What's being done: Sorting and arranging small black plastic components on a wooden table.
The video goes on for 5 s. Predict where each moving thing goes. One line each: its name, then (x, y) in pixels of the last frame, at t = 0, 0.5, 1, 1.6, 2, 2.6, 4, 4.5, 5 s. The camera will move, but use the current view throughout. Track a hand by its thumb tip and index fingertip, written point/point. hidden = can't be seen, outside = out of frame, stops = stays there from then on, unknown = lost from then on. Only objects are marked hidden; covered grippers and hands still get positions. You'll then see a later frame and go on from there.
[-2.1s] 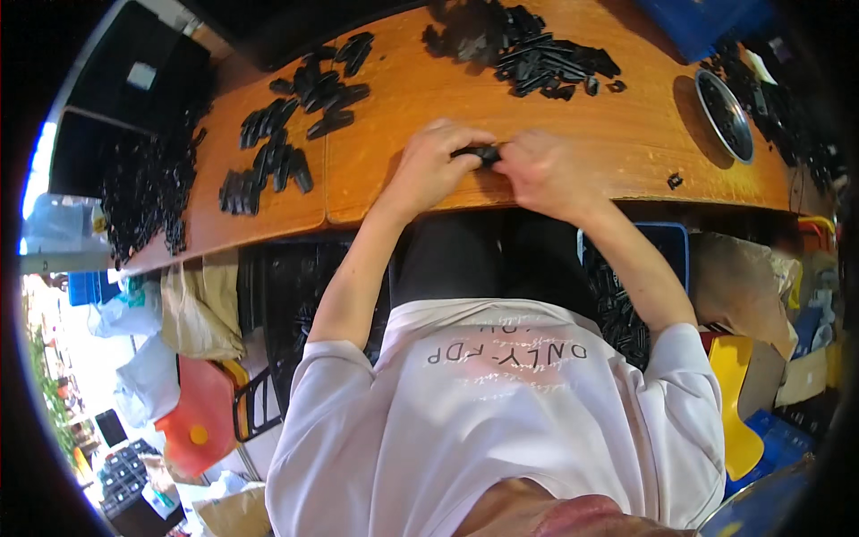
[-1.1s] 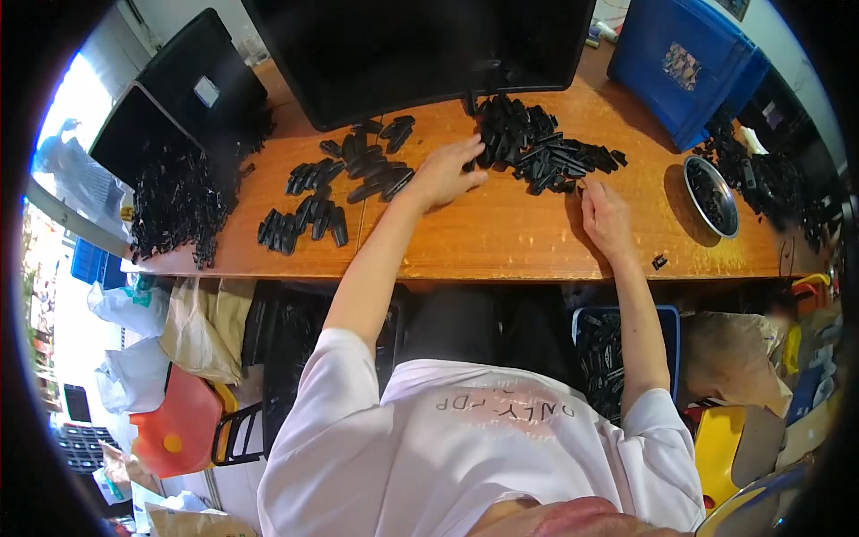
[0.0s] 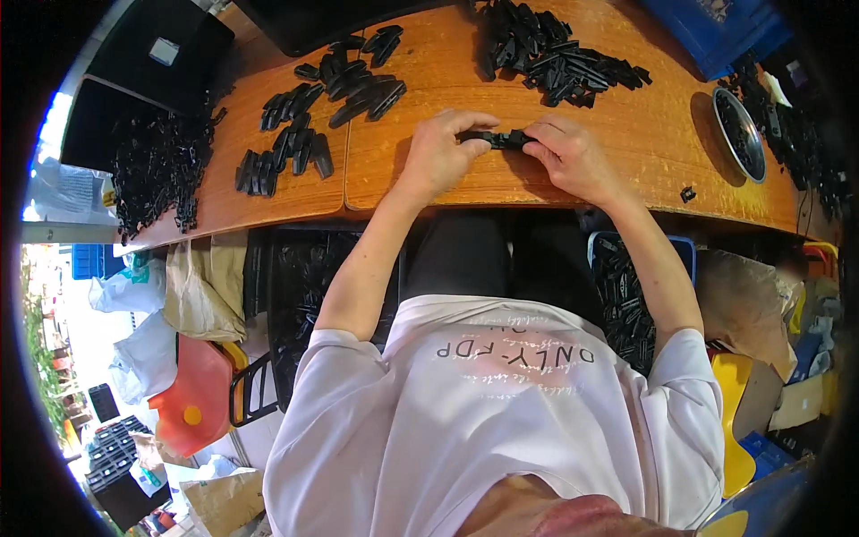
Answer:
black plastic shell: (481, 138) (478, 133) (373, 83) hidden hidden hidden hidden hidden hidden
black plastic insert: hidden hidden (591, 116) (584, 133) (581, 135) (591, 130) hidden hidden hidden
black plastic shell: hidden hidden hidden hidden hidden (511, 57) hidden (401, 118) (401, 118)
black plastic shell: hidden hidden hidden hidden hidden hidden (513, 98) (507, 122) (489, 147)
black plastic insert: hidden hidden hidden hidden hidden hidden hidden (594, 123) (551, 132)
left hand: (485, 144)/(490, 121) (481, 142)/(489, 118) (363, 95)/(353, 80) (329, 146)/(312, 114) (367, 52)/(364, 49) (489, 88)/(502, 71) (421, 122)/(440, 87) (496, 124)/(506, 107) (468, 156)/(478, 132)
right hand: (529, 147)/(527, 133) (501, 143)/(512, 138) (594, 122)/(595, 107) (588, 137)/(588, 123) (587, 140)/(584, 129) (591, 133)/(595, 122) (571, 118)/(574, 101) (588, 122)/(592, 117) (542, 137)/(544, 130)

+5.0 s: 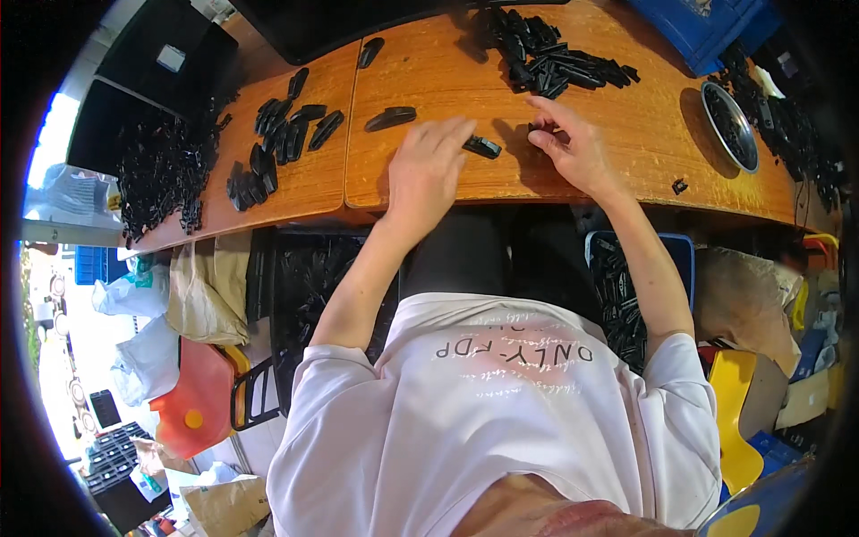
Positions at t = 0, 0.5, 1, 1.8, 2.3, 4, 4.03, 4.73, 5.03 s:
black plastic shell: (481, 146) (476, 143) (477, 153) (418, 137) (382, 129) hidden hidden hidden hidden
black plastic insert: (541, 130) (563, 147) (518, 154) hidden hidden hidden hidden hidden hidden
black plastic shell: hidden hidden hidden hidden hidden (473, 82) (471, 84) (492, 131) (495, 131)
black plastic insert: hidden hidden hidden hidden hidden (504, 116) (506, 120) (544, 125) (531, 133)
left hand: (461, 155)/(469, 132) (464, 148)/(471, 130) (471, 158)/(479, 137) (424, 95)/(445, 67) (502, 100)/(515, 84) (456, 75)/(454, 78) (458, 78)/(454, 85) (483, 139)/(491, 125) (487, 140)/(498, 128)
right hand: (533, 136)/(534, 129) (565, 152)/(572, 145) (524, 162)/(527, 149) (634, 89)/(627, 60) (615, 122)/(615, 102) (510, 118)/(508, 109) (512, 117)/(511, 110) (539, 130)/(541, 122) (521, 136)/(522, 127)

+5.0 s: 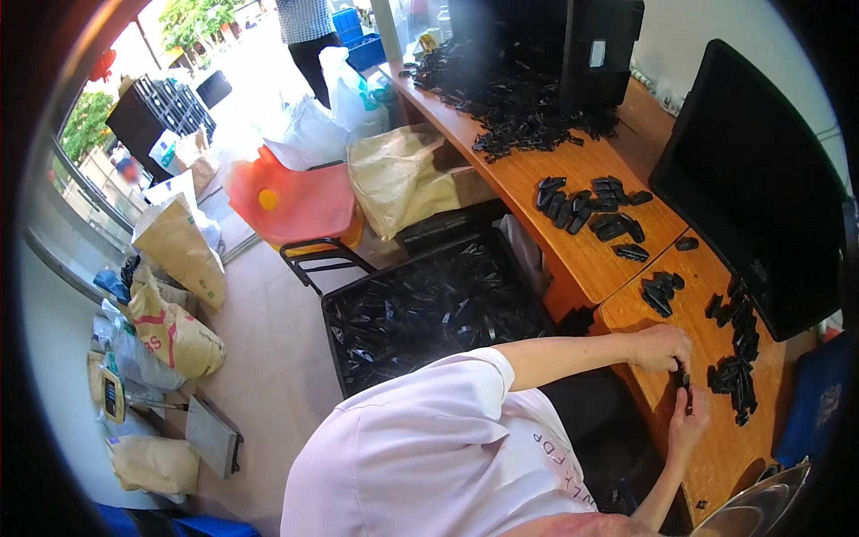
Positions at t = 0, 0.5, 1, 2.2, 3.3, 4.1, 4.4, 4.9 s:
black plastic insert: hidden hidden hidden hidden (716, 428) (680, 398) (684, 391) hidden
left hand: (671, 372)/(682, 374) (673, 367)/(711, 352) (668, 366)/(710, 352) (675, 368)/(708, 359) (700, 315)/(707, 307) (665, 360)/(681, 351) (666, 362)/(681, 356) (664, 360)/(684, 357)
right hand: (683, 392)/(688, 388) (688, 388)/(691, 387) (691, 383)/(692, 382) (679, 381)/(683, 381) (714, 421)/(719, 428) (679, 404)/(690, 396) (681, 394)/(689, 387) (675, 371)/(680, 369)

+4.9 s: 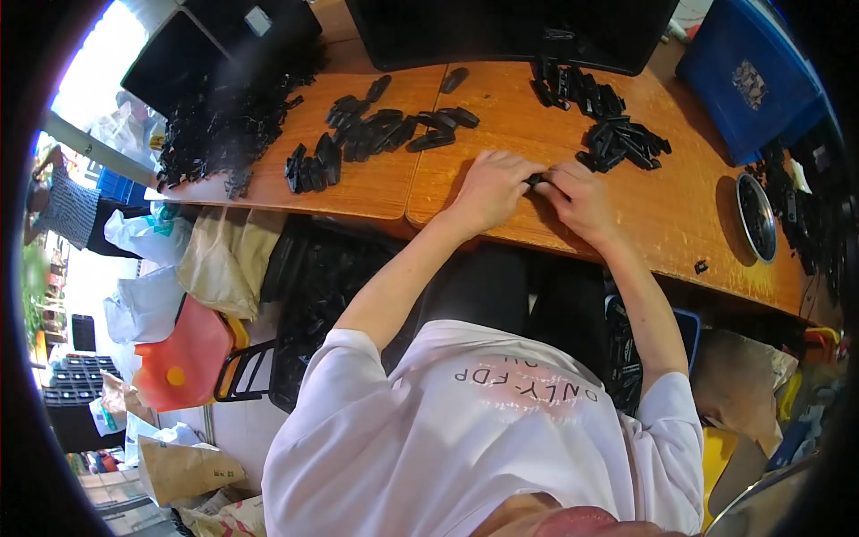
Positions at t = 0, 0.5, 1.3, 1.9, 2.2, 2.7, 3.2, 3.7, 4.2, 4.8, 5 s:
black plastic shell: (533, 180) (457, 90) hidden hidden hidden hidden hidden hidden hidden hidden hidden
black plastic shell: hidden hidden (539, 110) (545, 172) (549, 182) (543, 185) (464, 122) (470, 126) stops
black plastic shell: hidden hidden hidden hidden hidden hidden hidden (591, 181) (584, 179) (579, 206) (560, 201)
black plastic insert: hidden hidden hidden hidden hidden hidden hidden hidden (604, 150) (617, 194) (587, 203)
black plastic shell: hidden hidden hidden hidden hidden hidden hidden (563, 129) (550, 144) stops
left hand: (523, 188)/(540, 168) (452, 92)/(449, 80) (530, 107)/(539, 96) (530, 175)/(542, 148) (537, 184)/(549, 160) (535, 192)/(546, 174) (516, 126)/(530, 109) (537, 146)/(558, 140) (561, 174)/(576, 156) (569, 208)/(579, 184) (559, 207)/(568, 186)
right hand: (544, 187)/(547, 180) (589, 184)/(586, 164) (600, 203)/(598, 195) (594, 187)/(593, 170) (594, 195)/(598, 182) (563, 202)/(568, 196) (627, 171)/(620, 148) (606, 192)/(605, 172) (606, 157)/(599, 141) (616, 200)/(618, 187) (594, 212)/(594, 197)

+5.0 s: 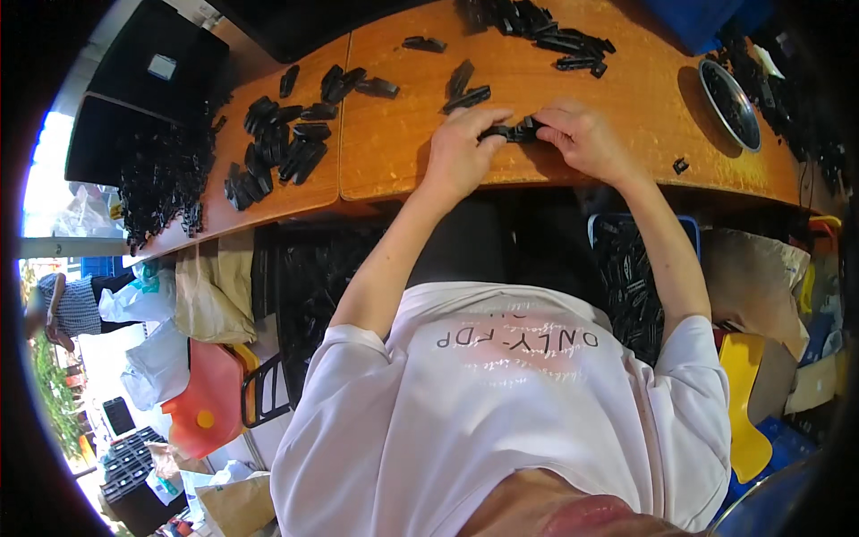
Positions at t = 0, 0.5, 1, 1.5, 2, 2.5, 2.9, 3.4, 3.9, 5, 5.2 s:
black plastic shell: (499, 133) (488, 138) (375, 123) (375, 123) (375, 123) (375, 123) (353, 110) hidden hidden hidden hidden
black plastic shell: (467, 99) (467, 99) (471, 97) (484, 124) (487, 128) (481, 129) (407, 120) (356, 120) (356, 120) hidden hidden
black plastic insert: hidden hidden (601, 77) (536, 97) (538, 112) hidden hidden hidden hidden hidden hidden
black plastic shell: (459, 78) (459, 78) (459, 78) (459, 78) (459, 78) (459, 78) (459, 78) (499, 90) (482, 122) (358, 110) (340, 119)
black plastic insert: hidden hidden hidden hidden hidden hidden hidden (597, 78) (552, 121) hidden hidden
left hand: (501, 140)/(505, 116) (479, 149)/(487, 125) (458, 94)/(451, 84) (477, 132)/(477, 107) (477, 134)/(482, 109) (478, 137)/(482, 113) (398, 133)/(403, 107) (499, 96)/(506, 71) (476, 127)/(477, 101) (358, 123)/(357, 102) (337, 114)/(333, 90)
right hand: (543, 135)/(537, 119) (516, 138)/(514, 128) (595, 77)/(600, 71) (522, 104)/(517, 83) (535, 117)/(533, 104) (509, 133)/(500, 124) (607, 59)/(600, 38) (604, 74)/(603, 71) (554, 123)/(553, 110) (613, 64)/(608, 46) (607, 73)/(601, 60)

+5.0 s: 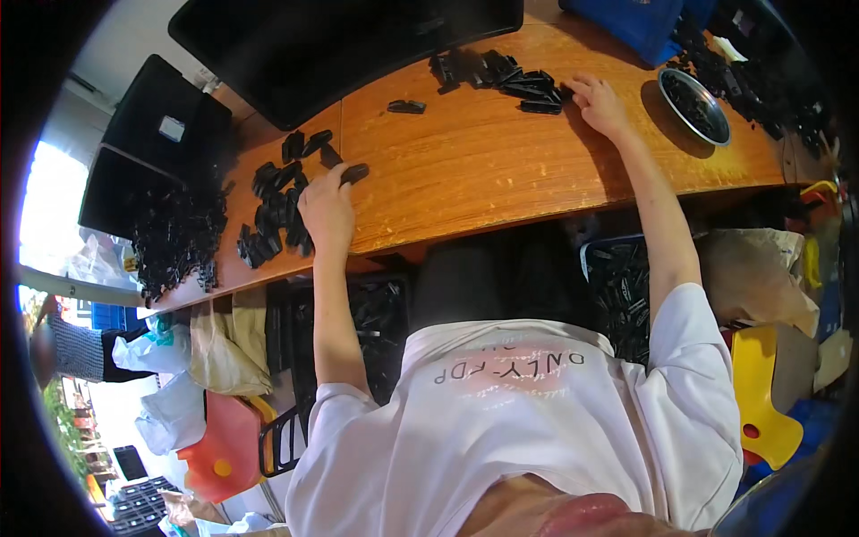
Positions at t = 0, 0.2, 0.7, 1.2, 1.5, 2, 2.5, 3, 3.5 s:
black plastic shell: (352, 175) (336, 184) stops
black plastic shell: (407, 107) (407, 107) (454, 128) (459, 157) (455, 160) (449, 167) (445, 164) (361, 161) (361, 161)
black plastic insert: (566, 91) (558, 99) (535, 123) (507, 152) (506, 155) (477, 161) hidden hidden hidden
black plastic insert: hidden hidden hidden hidden hidden hidden hidden (567, 106) (550, 103)
left hand: (353, 186)/(350, 166) (333, 178)/(327, 157) (435, 138)/(443, 124) (451, 161)/(451, 152) (450, 166)/(451, 144) (452, 173)/(454, 147) (450, 172)/(451, 148) (481, 106)/(477, 90) (491, 141)/(492, 125)
right hand: (578, 95)/(570, 79) (574, 106)/(567, 94) (573, 130)/(574, 126) (502, 153)/(499, 139) (509, 162)/(509, 148) (482, 164)/(479, 153) (467, 167)/(470, 160) (570, 105)/(563, 91) (564, 103)/(566, 96)

